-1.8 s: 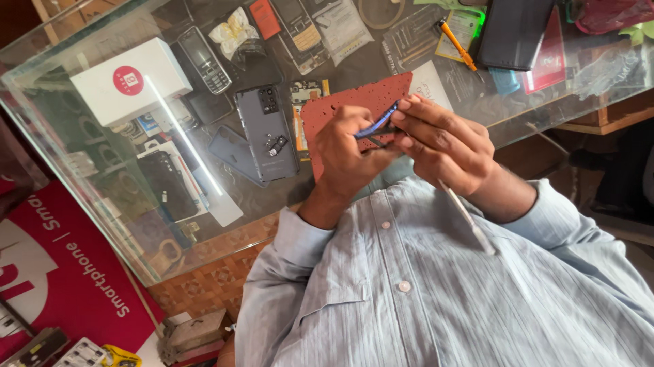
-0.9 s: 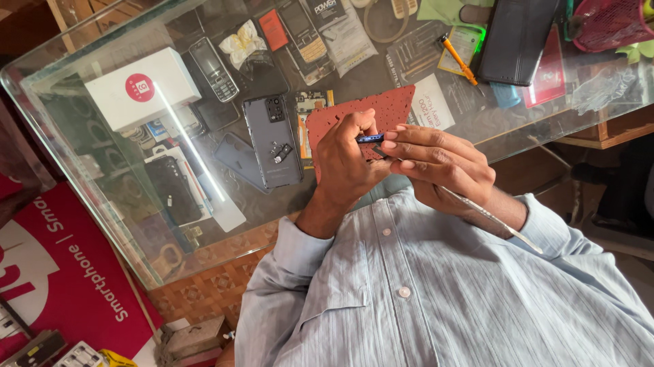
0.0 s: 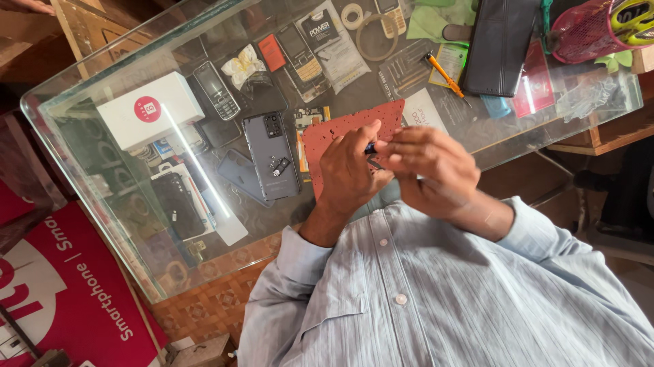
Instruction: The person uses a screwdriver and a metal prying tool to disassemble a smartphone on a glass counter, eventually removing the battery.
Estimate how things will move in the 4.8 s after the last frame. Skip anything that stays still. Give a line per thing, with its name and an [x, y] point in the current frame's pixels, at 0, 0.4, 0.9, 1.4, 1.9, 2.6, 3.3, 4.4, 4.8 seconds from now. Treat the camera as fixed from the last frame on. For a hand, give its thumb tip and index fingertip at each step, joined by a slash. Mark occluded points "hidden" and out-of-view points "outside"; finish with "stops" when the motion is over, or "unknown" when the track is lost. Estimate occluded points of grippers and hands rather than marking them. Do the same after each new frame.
smartphone body: [370, 149] [364, 138] [333, 142] [332, 136] [322, 135] [321, 136] [319, 137] [333, 135] [320, 143]
blue phone back frame: [370, 148] [365, 133] [334, 140] [334, 134] [325, 129] [323, 130] [318, 131] [333, 130] [317, 136]
metal prying tool: [434, 192] [460, 129] [443, 134] [446, 175] [422, 184] [425, 159] [395, 182] [391, 193] [396, 165]
left hand: [392, 149]/[372, 123] [362, 158]/[348, 134] [306, 138]/[299, 116] [323, 131]/[290, 123] [323, 130]/[294, 127] [321, 130]/[291, 124] [326, 134]/[297, 127] [331, 136]/[301, 130] [353, 143]/[301, 134]
right hand: [381, 157]/[395, 155] [416, 128]/[430, 123] [413, 142]/[420, 135] [390, 144]/[399, 148] [373, 141]/[387, 149] [369, 142]/[373, 139] [345, 147]/[358, 151] [343, 142]/[362, 151] [345, 145]/[361, 142]

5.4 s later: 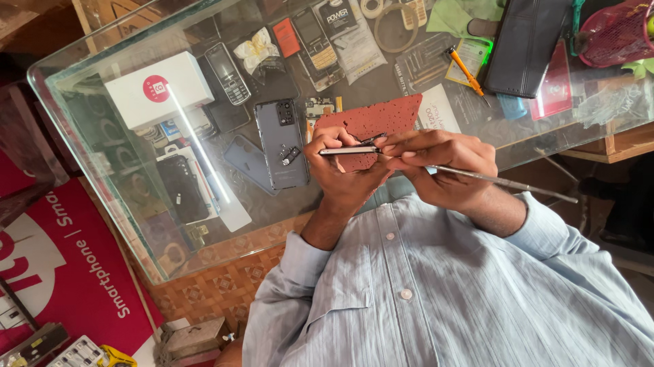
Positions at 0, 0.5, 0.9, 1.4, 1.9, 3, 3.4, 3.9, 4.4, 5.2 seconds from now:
smartphone body: [352, 150] [362, 148] [354, 151] [325, 152] [325, 150] [286, 185] [343, 170] [361, 162] [363, 163] [315, 150]
blue phone back frame: [350, 150] [361, 146] [351, 144] [326, 138] [335, 113] [272, 135] stops
metal prying tool: [480, 177] [452, 225] [483, 167] [394, 171] [409, 149] [358, 155] [448, 88] [437, 94] stops
white and yellow phone battery: hidden hidden hidden [337, 155] [332, 155] [295, 191] [350, 180] [371, 180] [368, 180] [325, 159]
red rubber mat: [375, 127] [375, 127] [375, 127] [375, 127] [375, 127] [375, 127] [375, 127] [375, 127] [375, 127] [368, 148]
left hand: [394, 159]/[336, 144] [400, 152]/[349, 142] [387, 152]/[332, 123] [307, 154]/[282, 99] [288, 144]/[288, 95] [240, 178]/[249, 130] [326, 139]/[331, 107] [362, 138]/[358, 110] [359, 137]/[365, 107] [307, 138]/[288, 109]
right hand: [393, 160]/[408, 156] [394, 151]/[419, 171] [393, 152]/[412, 139] [371, 160]/[369, 151] [384, 135]/[385, 128] [349, 142]/[341, 128] [457, 83]/[446, 76] [380, 145]/[403, 125] [383, 147]/[380, 102] [404, 124]/[421, 107]

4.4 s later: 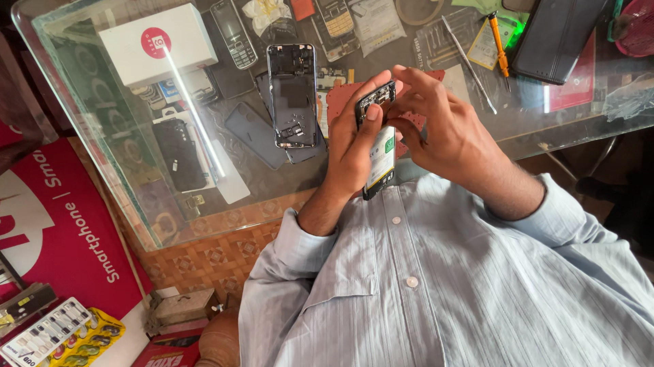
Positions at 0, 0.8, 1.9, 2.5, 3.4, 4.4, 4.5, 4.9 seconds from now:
smartphone body: [378, 138] [324, 124] [379, 138] [380, 143] [382, 140] [380, 136] [379, 139] [384, 148]
metal prying tool: [469, 64] [469, 64] [504, 46] [501, 105] [483, 110] [490, 146] [494, 139] [496, 84]
white and yellow phone battery: [381, 156] [334, 134] [384, 152] [388, 157] [392, 155] [392, 152] [392, 154] [393, 162]
red rubber mat: [407, 120] [384, 122] [420, 109] stops
left hand: [377, 109]/[384, 77] [317, 110]/[299, 77] [377, 127]/[364, 84] [386, 129]/[366, 88] [388, 128]/[370, 91] [385, 126]/[363, 91] [385, 128]/[363, 93] [389, 135]/[373, 96]
right hand: [400, 122]/[405, 69] [421, 102]/[441, 85] [501, 59]/[499, 63] [454, 110]/[480, 100] [450, 104]/[478, 98] [432, 127]/[461, 126] [432, 120]/[462, 120] [446, 97]/[467, 91]

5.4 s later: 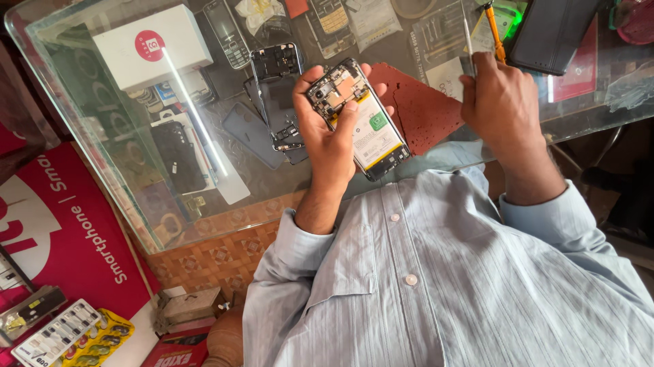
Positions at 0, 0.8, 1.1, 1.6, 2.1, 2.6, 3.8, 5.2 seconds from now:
smartphone body: [359, 119] [370, 108] [371, 110] [370, 113] [369, 116] [363, 118] [365, 114] [394, 92]
metal prying tool: [469, 46] [486, 58] stops
white and yellow phone battery: [370, 134] [382, 121] [383, 122] [378, 128] [382, 130] [377, 133] [381, 125] [397, 88]
left hand: [358, 105]/[327, 70] [373, 98]/[353, 66] [372, 99]/[353, 66] [373, 97]/[353, 69] [372, 100]/[348, 69] [365, 108]/[341, 83] [368, 115]/[344, 95] [375, 104]/[380, 97]
right hand: [463, 77]/[475, 62] [390, 127]/[397, 104] [395, 117]/[396, 101] [393, 119]/[401, 112] [409, 107]/[418, 100] [397, 121]/[404, 104] [400, 118]/[412, 110] [385, 101]/[394, 124]

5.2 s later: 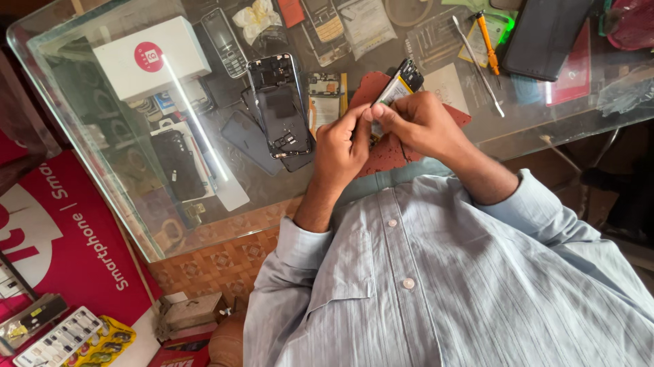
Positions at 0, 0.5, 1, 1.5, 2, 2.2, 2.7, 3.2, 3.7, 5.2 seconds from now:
smartphone body: [388, 100] [388, 103] [387, 107] [388, 108] [389, 108] [389, 108] [389, 109] [391, 106] [393, 104] [383, 114]
white and yellow phone battery: [391, 96] [392, 100] [392, 102] [392, 102] [395, 103] [395, 103] [396, 104] [397, 102] [394, 103] [389, 127]
left hand: [370, 112]/[375, 104] [367, 108]/[374, 106] [363, 109]/[372, 109] [364, 109]/[371, 109] [364, 109]/[370, 110] [364, 109]/[370, 110] [365, 110]/[372, 111] [365, 108]/[374, 109] [374, 110]/[376, 115] [358, 107]/[361, 115]
right hand: [380, 109]/[390, 131] [381, 106]/[396, 133] [382, 108]/[399, 136] [383, 110]/[401, 137] [386, 112]/[405, 139] [386, 112]/[406, 139] [388, 115]/[409, 139] [388, 114]/[408, 139] [398, 102]/[392, 133] [388, 129]/[404, 153]

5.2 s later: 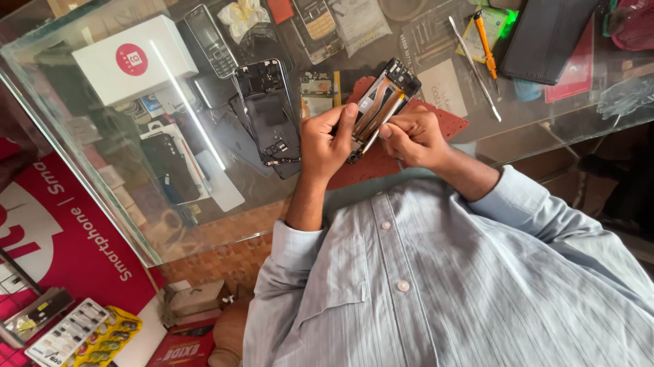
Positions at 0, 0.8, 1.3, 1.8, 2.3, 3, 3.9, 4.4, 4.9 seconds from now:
smartphone body: [379, 110] [384, 118] [377, 105] [369, 111] [367, 103] [367, 103] [367, 103] [375, 114] [381, 111]
white and yellow phone battery: [385, 122] [412, 129] [501, 113] [409, 112] [393, 104] [385, 123] [387, 142] [426, 78] [411, 93]
left hand: [353, 103]/[356, 111] [356, 116]/[367, 120] [351, 99]/[355, 93] [388, 119]/[388, 94] [387, 123]/[373, 89] [364, 118]/[371, 118] [371, 127]/[369, 136] [382, 150]/[345, 95] [372, 131]/[369, 66]
right hand: [384, 125]/[401, 150] [434, 111]/[408, 106] [526, 96]/[501, 101] [411, 111]/[407, 93] [391, 115]/[391, 102] [399, 123]/[397, 117] [402, 123]/[401, 126] [432, 82]/[436, 62] [428, 81]/[415, 66]

